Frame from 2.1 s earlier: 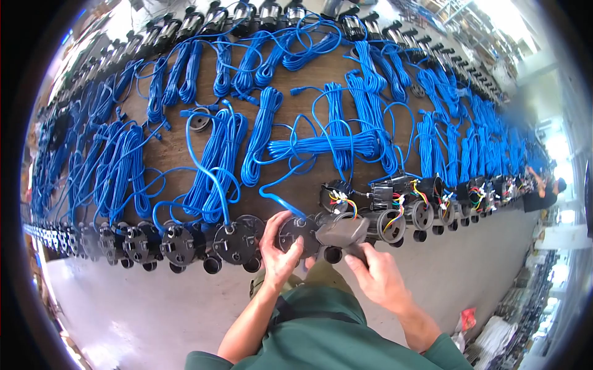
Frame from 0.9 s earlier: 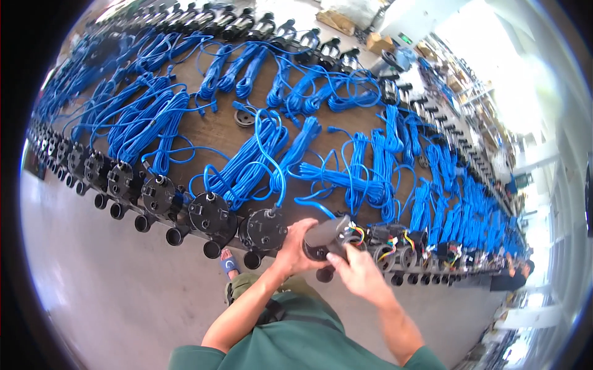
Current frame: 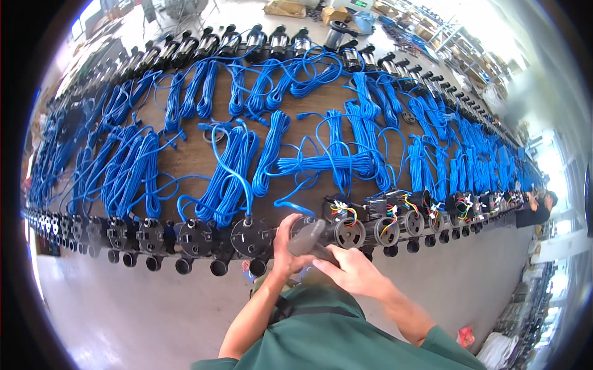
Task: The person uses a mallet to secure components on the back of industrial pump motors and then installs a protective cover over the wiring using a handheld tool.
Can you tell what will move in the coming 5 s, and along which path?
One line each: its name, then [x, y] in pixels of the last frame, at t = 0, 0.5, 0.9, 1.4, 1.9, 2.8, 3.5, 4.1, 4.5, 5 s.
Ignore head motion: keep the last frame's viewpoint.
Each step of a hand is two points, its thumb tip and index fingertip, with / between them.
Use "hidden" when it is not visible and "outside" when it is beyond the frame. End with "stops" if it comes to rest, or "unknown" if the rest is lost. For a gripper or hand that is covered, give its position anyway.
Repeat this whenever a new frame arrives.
steel hammer with dark handle: [313, 243] [340, 235] [313, 241] [334, 241] [316, 243] [346, 258] [373, 252] [357, 257] [352, 266] [362, 264]
black round pump cover with blue cable: [304, 235] [305, 237] [304, 237] [303, 237] [300, 236] [295, 252] [295, 253] [296, 251] [293, 252] [298, 249]
left hand: [318, 254]/[298, 216] [321, 252]/[297, 220] [316, 245]/[295, 216] [319, 250]/[293, 219] [315, 251]/[292, 218] [303, 269]/[298, 258] [307, 270]/[300, 260] [309, 268]/[303, 262] [301, 268]/[296, 264] [311, 266]/[297, 254]
right hand: [316, 263]/[328, 262] [339, 254]/[349, 253] [315, 256]/[328, 253] [332, 254]/[342, 253] [318, 262]/[328, 261] [342, 269]/[342, 285] [366, 264]/[365, 277] [357, 266]/[352, 282] [349, 277]/[352, 290] [350, 278]/[359, 284]

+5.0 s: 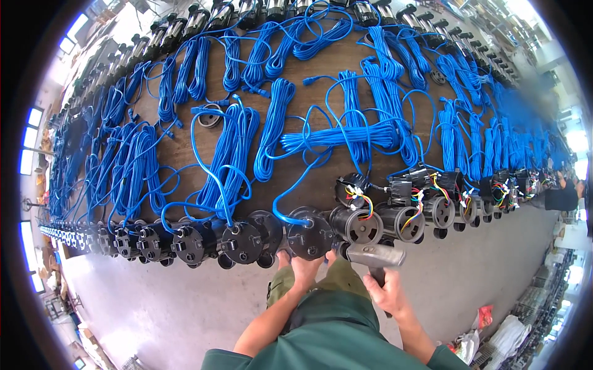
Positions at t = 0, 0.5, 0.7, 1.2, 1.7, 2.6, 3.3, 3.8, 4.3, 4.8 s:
steel hammer with dark handle: [376, 265] [355, 284] [363, 276] [352, 286] [454, 235] [459, 214] stops
black round pump cover with blue cable: [353, 190] [353, 190] [353, 190] [353, 190] [353, 190] [353, 181] [371, 187] [393, 193] [376, 203] [378, 210]
left hand: [326, 252]/[311, 238] [326, 263]/[315, 248] [327, 255]/[314, 240] [325, 255]/[312, 244] [358, 258]/[355, 260] [345, 190]/[327, 176] [386, 209]/[361, 176] [383, 216]/[381, 225] [367, 223]/[361, 214] [367, 233]/[353, 216]
right hand: [362, 278]/[372, 284] [351, 291]/[357, 288] [356, 287]/[362, 284] [356, 289]/[363, 283] [447, 242]/[462, 236] [380, 194]/[375, 192] [372, 151]/[357, 172] [397, 171]/[376, 174] [380, 180]/[374, 183] [383, 188]/[378, 185]

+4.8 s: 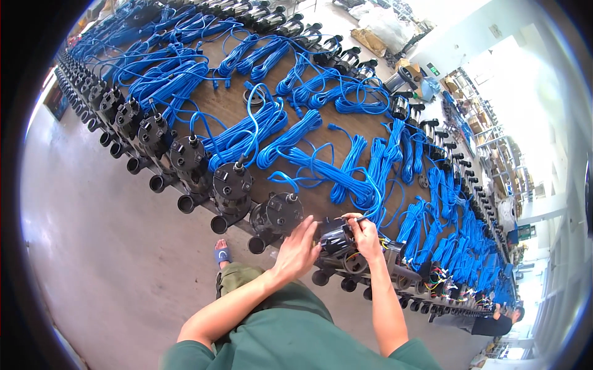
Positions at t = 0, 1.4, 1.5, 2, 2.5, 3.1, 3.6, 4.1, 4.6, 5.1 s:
steel hammer with dark handle: [401, 272] [401, 272] [401, 272] [401, 272] [401, 272] [401, 272] [401, 272] [394, 274] [358, 259] [382, 251]
black round pump cover with blue cable: [335, 236] [334, 235] [331, 235] [325, 239] [315, 240] [314, 239] [320, 242] [320, 242] [325, 239] [329, 238]
left hand: [318, 250]/[316, 228] [319, 237]/[315, 214] [318, 241]/[310, 217] [318, 261]/[309, 220] [316, 254]/[307, 225] [296, 249]/[295, 218] [325, 241]/[320, 221] [324, 243]/[320, 221] [328, 241]/[324, 221] [333, 243]/[325, 218]
right hand: [349, 218]/[345, 217] [352, 218]/[349, 215] [347, 220]/[343, 216] [336, 226]/[338, 219] [319, 232]/[326, 222] [322, 228]/[328, 222] [403, 277]/[404, 260] [399, 287]/[404, 278] [352, 273]/[355, 272] [368, 270]/[367, 268]

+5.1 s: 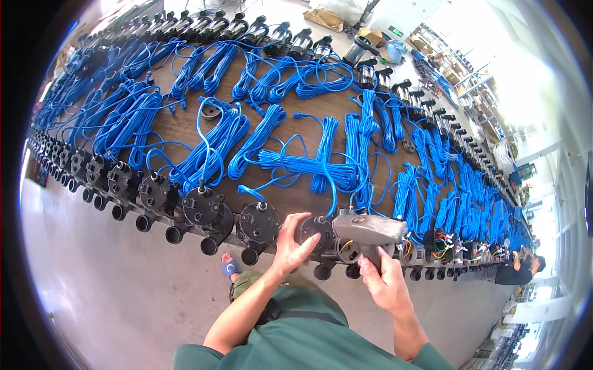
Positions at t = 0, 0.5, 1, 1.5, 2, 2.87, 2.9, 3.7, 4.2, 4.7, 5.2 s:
steel hammer with dark handle: [370, 240] [331, 235] [345, 237] [360, 240] [350, 249] [341, 292] [339, 294] [325, 298] [323, 304] [348, 289] [347, 258]
black round pump cover with blue cable: [316, 235] [313, 236] [311, 234] [313, 236] [315, 235] [288, 254] [289, 253] [295, 251] [295, 250] [294, 249] [311, 236]
left hand: [321, 239]/[308, 215] [324, 256]/[311, 216] [318, 253]/[306, 214] [317, 255]/[307, 217] [316, 255]/[306, 217] [293, 273]/[288, 263] [293, 274]/[288, 263] [299, 272]/[291, 257] [303, 273]/[296, 259] [301, 272]/[290, 257] [317, 260]/[285, 217]
right hand: [359, 262]/[359, 259] [334, 254]/[338, 251] [348, 257]/[350, 256] [346, 253]/[348, 251] [347, 262]/[353, 263] [335, 299]/[341, 295] [334, 301]/[340, 295] [330, 294]/[339, 296] [324, 305]/[331, 299] [335, 296]/[341, 292] [341, 268]/[343, 268]

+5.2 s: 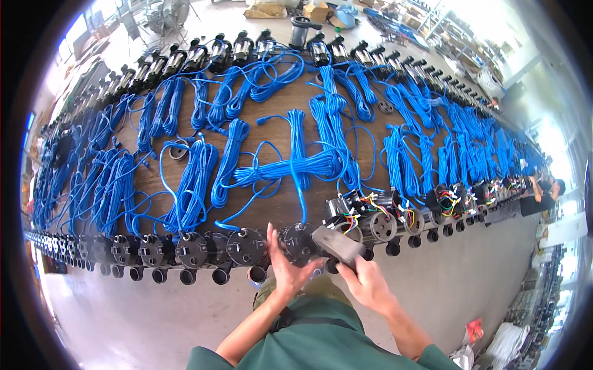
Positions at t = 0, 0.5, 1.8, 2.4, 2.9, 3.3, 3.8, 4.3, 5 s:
steel hammer with dark handle: [343, 253] [311, 243] [425, 224] stops
black round pump cover with blue cable: [337, 207] [337, 207] [341, 189] [362, 194] [360, 211] [347, 222] [350, 221] [354, 226] [348, 229]
left hand: [320, 260]/[274, 230] [318, 257]/[290, 228] [332, 197]/[326, 193] [362, 217]/[361, 227] [359, 230]/[349, 220] [349, 242]/[322, 226] [343, 243]/[328, 220] [346, 250]/[338, 235] [349, 258]/[324, 235]
right hand: [338, 266]/[343, 263] [319, 261]/[323, 272] [372, 181]/[361, 190] [377, 182]/[359, 182] [365, 186]/[362, 198] [358, 193]/[352, 203] [357, 192]/[350, 202] [363, 198]/[356, 203] [348, 213]/[348, 212]

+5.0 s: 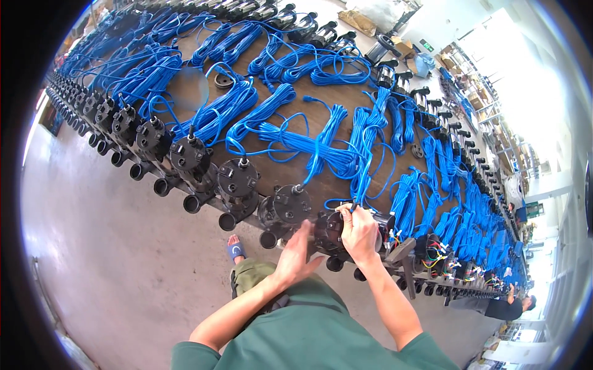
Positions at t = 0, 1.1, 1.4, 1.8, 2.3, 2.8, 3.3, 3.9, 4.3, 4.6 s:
steel hammer with dark handle: [406, 260] hidden hidden hidden hidden [402, 258] [399, 266] [366, 282] [365, 266] [366, 252]
left hand: [320, 258]/[310, 222] [343, 245]/[326, 208] [335, 240]/[324, 207] [358, 219]/[344, 201] [342, 223]/[333, 208] [333, 229]/[327, 211] [333, 235]/[327, 211] [334, 238]/[326, 216] [333, 238]/[326, 215] [336, 237]/[331, 215]
right hand: [344, 210]/[345, 210] [342, 206]/[340, 204] [342, 206]/[340, 205] [349, 200]/[342, 196] [360, 168]/[350, 164] [406, 261]/[413, 253] [405, 277]/[413, 272] [360, 289]/[364, 296] [364, 278]/[369, 279] [364, 271]/[367, 271]

